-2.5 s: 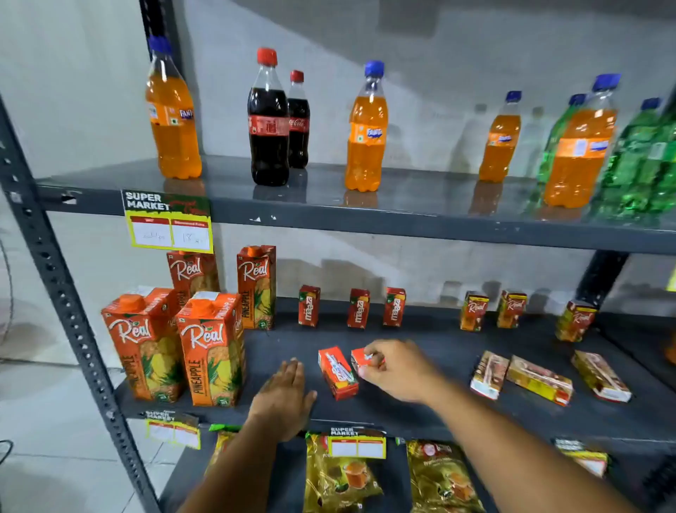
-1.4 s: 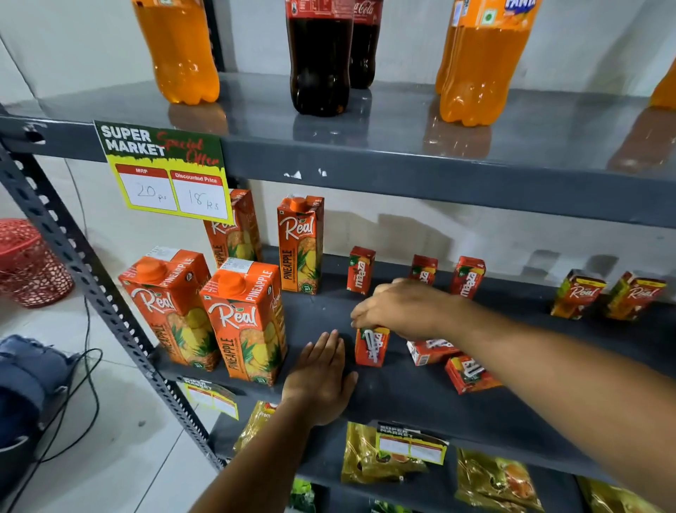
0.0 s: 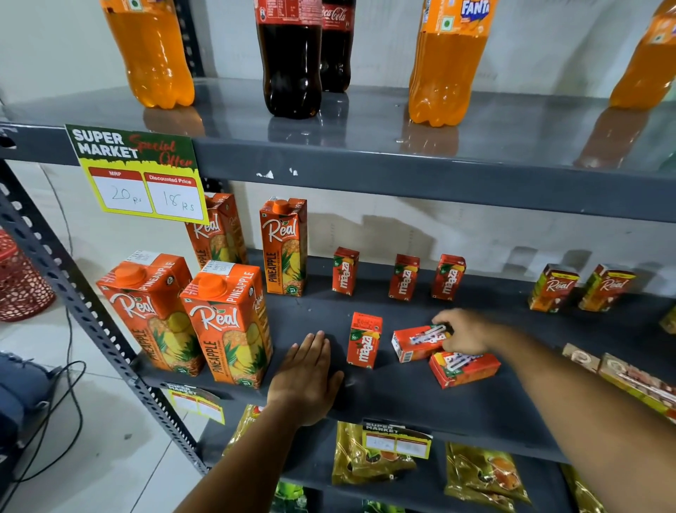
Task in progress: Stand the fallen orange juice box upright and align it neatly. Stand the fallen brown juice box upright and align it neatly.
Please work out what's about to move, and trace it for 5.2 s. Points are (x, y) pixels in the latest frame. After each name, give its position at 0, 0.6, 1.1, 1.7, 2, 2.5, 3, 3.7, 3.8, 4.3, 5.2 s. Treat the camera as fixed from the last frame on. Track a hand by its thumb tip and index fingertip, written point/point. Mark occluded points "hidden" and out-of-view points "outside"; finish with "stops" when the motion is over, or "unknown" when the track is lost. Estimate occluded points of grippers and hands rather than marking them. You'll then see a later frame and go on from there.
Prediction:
small orange Maaza juice box: (465, 367) (465, 367) (465, 367) (465, 367) (465, 367) (472, 372) (490, 353) (474, 360) (474, 360) (477, 355) (477, 355)
small brown Real juice box: (638, 383) (638, 383) (638, 383) (638, 383) (638, 383) (638, 383) (638, 383) (638, 383) (638, 383) (638, 383) outside
left hand: (340, 368)/(325, 332) (340, 368)/(325, 331) (339, 368)/(325, 333) (340, 368)/(325, 332) (339, 368)/(325, 332) (338, 368)/(324, 333) (338, 368)/(324, 333) (338, 368)/(323, 334) (338, 367)/(323, 333) (342, 389)/(328, 357) (558, 410)/(512, 369)
right hand: (443, 346)/(432, 321) (442, 327)/(418, 314) (425, 336)/(408, 325) (400, 310)/(426, 311) (501, 384)/(472, 351) (479, 383)/(468, 356) (459, 361)/(505, 358) (484, 348)/(456, 336) (486, 349)/(458, 336) (582, 345)/(551, 296) outside/(669, 393)

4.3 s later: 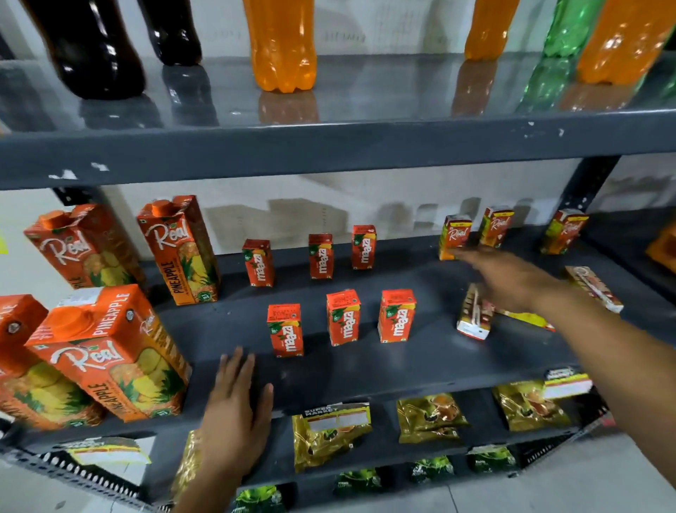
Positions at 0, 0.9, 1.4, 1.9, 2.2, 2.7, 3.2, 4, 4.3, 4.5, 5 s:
small brown Real juice box: (475, 312) (475, 312) (475, 312) (475, 312) (475, 312) (469, 323) (479, 288) (485, 300) (486, 300) (487, 292) (487, 292)
small brown Real juice box: (525, 316) (561, 305) (568, 297) (553, 288) (557, 287) (547, 286) stops
left hand: (272, 386)/(254, 358) (471, 345)/(431, 319) stops
right hand: (479, 283)/(449, 245) (555, 321)/(548, 305) (557, 277)/(523, 272) (550, 285)/(543, 253) (541, 257)/(540, 222) (491, 320)/(456, 305) (470, 296)/(499, 281) (502, 282)/(474, 273) (503, 273)/(477, 281) (535, 239)/(513, 220) (590, 311)/(605, 303)

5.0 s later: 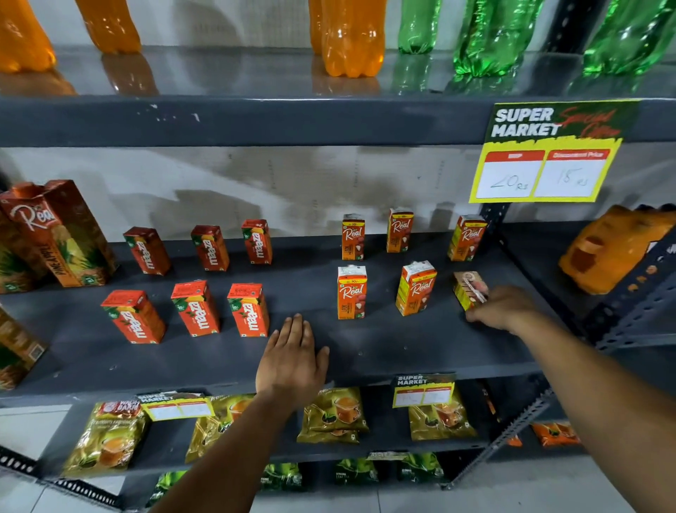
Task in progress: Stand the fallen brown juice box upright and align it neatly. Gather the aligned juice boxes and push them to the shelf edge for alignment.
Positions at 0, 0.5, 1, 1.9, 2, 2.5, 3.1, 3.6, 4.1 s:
small brown Real juice box: (352, 292) (352, 292) (352, 292) (352, 292) (351, 292) (386, 292) (389, 298) (405, 333) (406, 332)
small brown Real juice box: (415, 288) (415, 288) (415, 288) (415, 288) (415, 288) (415, 288) (419, 299) (438, 333) (438, 333)
small brown Real juice box: (471, 291) (484, 289) (482, 288) (481, 285) (480, 286) (442, 280) (448, 297) (470, 329) (471, 329)
left hand: (323, 343)/(304, 317) (324, 343)/(304, 316) (324, 343)/(304, 317) (355, 329)/(322, 287) (357, 323)/(340, 288) (390, 316)/(376, 289) (407, 328)/(395, 300) (427, 366)/(410, 324) (427, 366)/(405, 329)
right hand: (463, 319)/(485, 312) (496, 275)/(466, 269) (473, 280)/(493, 271) (493, 317)/(490, 272) (488, 313)/(481, 279) (436, 309)/(430, 288) (426, 332)/(428, 295) (447, 367)/(442, 335) (448, 368)/(445, 337)

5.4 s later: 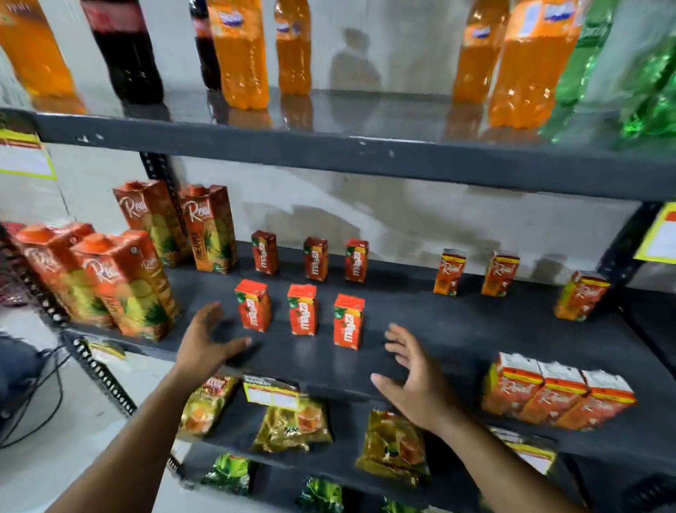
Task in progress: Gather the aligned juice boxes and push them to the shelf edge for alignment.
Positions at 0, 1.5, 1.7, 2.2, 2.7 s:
small orange Maaza juice box: (252, 306) (274, 312) (263, 328) (263, 334) (257, 335)
small orange Maaza juice box: (302, 310) (304, 322) (296, 338) (294, 344) (289, 344)
small orange Maaza juice box: (349, 322) (332, 330) (326, 347) (324, 352) (319, 352)
left hand: (249, 346)/(222, 311) (282, 345)/(288, 321) (271, 363)/(280, 335) (271, 369)/(277, 340) (266, 369)/(270, 324)
right hand: (370, 380)/(385, 329) (299, 357)/(318, 336) (295, 376)/(310, 353) (292, 381)/(305, 360) (287, 382)/(312, 346)

